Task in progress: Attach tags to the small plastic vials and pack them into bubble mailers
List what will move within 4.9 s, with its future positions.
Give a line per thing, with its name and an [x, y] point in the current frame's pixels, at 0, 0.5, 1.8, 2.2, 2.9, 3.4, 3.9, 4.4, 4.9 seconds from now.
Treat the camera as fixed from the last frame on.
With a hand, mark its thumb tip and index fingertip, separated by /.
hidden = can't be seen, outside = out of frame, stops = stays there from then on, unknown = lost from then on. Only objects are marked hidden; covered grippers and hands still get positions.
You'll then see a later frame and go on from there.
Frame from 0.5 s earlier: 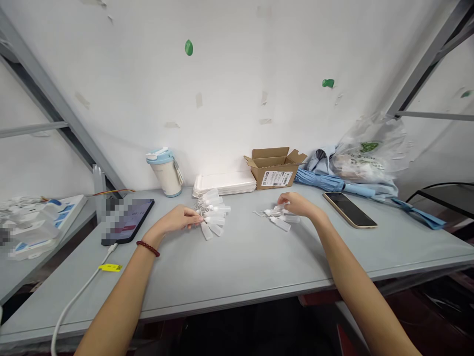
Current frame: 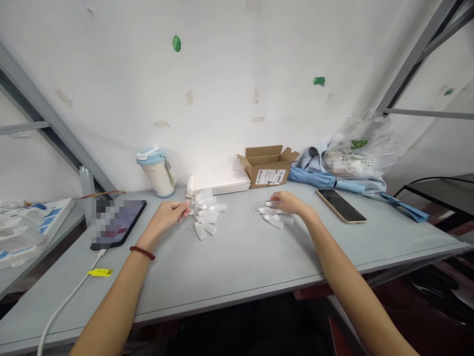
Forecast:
small clear vial with white cap: [273, 204] [255, 197] [236, 208] [234, 208] [230, 211] [231, 216] [233, 218] [238, 211] [235, 215]
left hand: [192, 201]/[190, 212] [217, 205]/[218, 204] [219, 210]/[218, 218] [220, 212]/[220, 217] [217, 209]/[217, 213] [220, 208]/[218, 217] [226, 215]/[224, 225] [225, 211]/[226, 219] [227, 213]/[227, 222]
right hand: [278, 205]/[271, 203] [254, 197]/[249, 195] [240, 205]/[236, 204] [239, 207]/[236, 205] [234, 216]/[232, 212] [231, 223]/[234, 227] [233, 219]/[235, 226] [238, 209]/[235, 215] [234, 214]/[232, 217]

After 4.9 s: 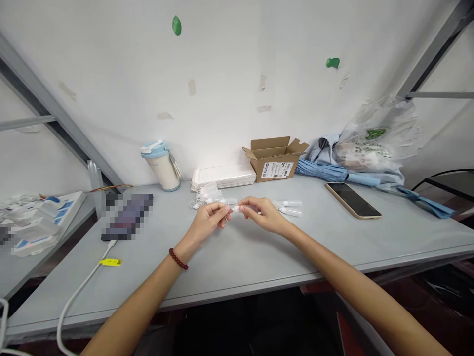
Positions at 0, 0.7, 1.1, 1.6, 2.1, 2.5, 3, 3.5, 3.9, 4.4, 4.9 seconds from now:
small clear vial with white cap: [241, 209] [211, 200] [213, 199] hidden hidden hidden hidden hidden hidden hidden hidden
small clear vial with white cap: hidden [274, 205] [274, 205] [274, 205] [270, 205] [269, 199] [251, 204] [250, 210] [250, 213] stops
left hand: [232, 206]/[232, 216] [202, 197]/[200, 205] [196, 193]/[195, 207] [202, 194]/[198, 210] [204, 195]/[201, 210] [207, 196]/[204, 210] [222, 208]/[223, 205] [231, 216]/[233, 216] [234, 214]/[235, 221] stops
right hand: [240, 208]/[237, 211] [277, 194]/[272, 194] [289, 199]/[281, 197] [285, 201]/[276, 200] [269, 205]/[266, 206] [268, 201]/[264, 200] [250, 204]/[246, 204] [247, 205]/[242, 208] [244, 205]/[242, 211] stops

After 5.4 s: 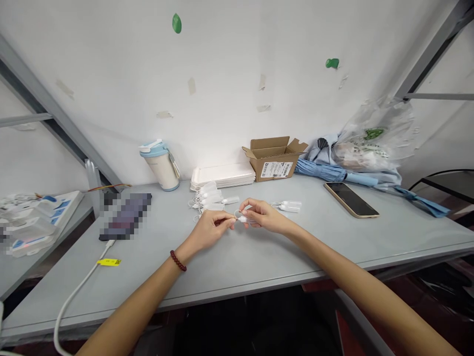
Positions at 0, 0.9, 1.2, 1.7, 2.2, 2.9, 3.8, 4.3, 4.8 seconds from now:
small clear vial with white cap: [248, 220] [251, 216] [246, 215] [210, 197] [211, 196] hidden hidden hidden hidden
small clear vial with white cap: hidden hidden hidden [291, 208] [291, 207] [287, 195] [251, 214] stops
left hand: [235, 219]/[237, 228] [235, 213]/[237, 223] [233, 213]/[232, 220] [194, 191]/[195, 197] [195, 189]/[194, 199] [201, 189]/[199, 201] [232, 214]/[236, 216] stops
right hand: [242, 211]/[241, 214] [243, 208]/[242, 204] [243, 211]/[242, 205] [281, 195]/[281, 192] [286, 208]/[282, 200] [280, 198]/[280, 195] [245, 207]/[243, 213] stops

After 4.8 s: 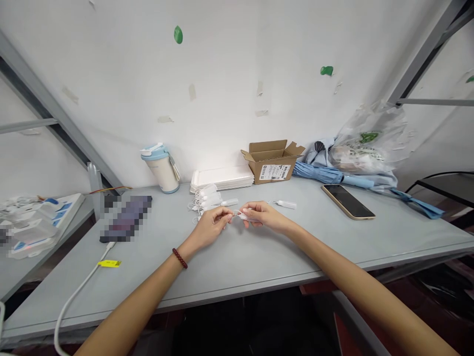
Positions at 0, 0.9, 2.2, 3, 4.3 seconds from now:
small clear vial with white cap: [249, 218] [248, 219] [248, 224] [246, 222] [209, 196]
left hand: [232, 215]/[234, 219] [232, 218]/[235, 221] [234, 224]/[238, 227] [236, 221]/[236, 221] [200, 196]/[199, 198]
right hand: [242, 209]/[240, 217] [242, 211]/[240, 218] [240, 215]/[240, 222] [239, 212]/[239, 219] [236, 212]/[229, 210]

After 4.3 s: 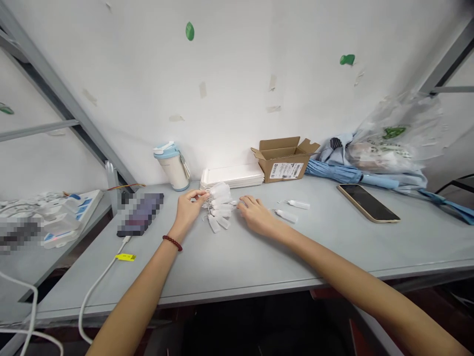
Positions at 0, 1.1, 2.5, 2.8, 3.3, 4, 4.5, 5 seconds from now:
small clear vial with white cap: [238, 203] [248, 195] [224, 204] [222, 205] hidden hidden hidden hidden
small clear vial with white cap: [287, 216] hidden [287, 216] [285, 217] [267, 208] [254, 210] [257, 204] [255, 208]
left hand: [209, 195]/[208, 196] [212, 197]/[214, 192] [212, 203]/[211, 208] [210, 204]/[208, 211] [208, 192]/[207, 202] [236, 212]/[238, 215] stops
right hand: [245, 211]/[238, 209] [250, 197]/[250, 197] [281, 214]/[283, 206] [284, 220]/[282, 211] [263, 210]/[262, 208] [249, 214]/[246, 211] [254, 207]/[249, 204] [250, 212]/[247, 210]

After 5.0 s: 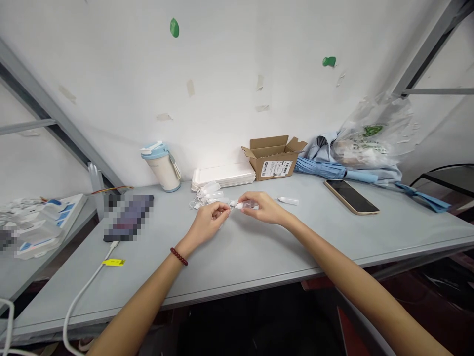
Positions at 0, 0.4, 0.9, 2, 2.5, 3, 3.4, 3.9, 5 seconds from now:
small clear vial with white cap: [247, 206] [246, 206] [246, 207] [243, 212] [241, 208] [241, 213] [241, 210] [235, 204] [238, 202]
small clear vial with white cap: [289, 201] [289, 201] [289, 201] [289, 201] [289, 201] [289, 201] [289, 201] [289, 201] [271, 192]
left hand: [229, 211]/[230, 212] [229, 211]/[230, 212] [229, 211]/[230, 213] [229, 215]/[229, 216] [231, 209]/[230, 215] [233, 214]/[231, 223] [233, 214]/[232, 219] [221, 205]/[221, 206] [202, 196]/[205, 195]
right hand: [242, 209]/[238, 207] [242, 209]/[238, 207] [242, 210]/[238, 208] [239, 214]/[233, 211] [237, 212]/[232, 207] [236, 217]/[233, 213] [235, 214]/[231, 211] [239, 208]/[234, 201] [271, 196]/[270, 198]

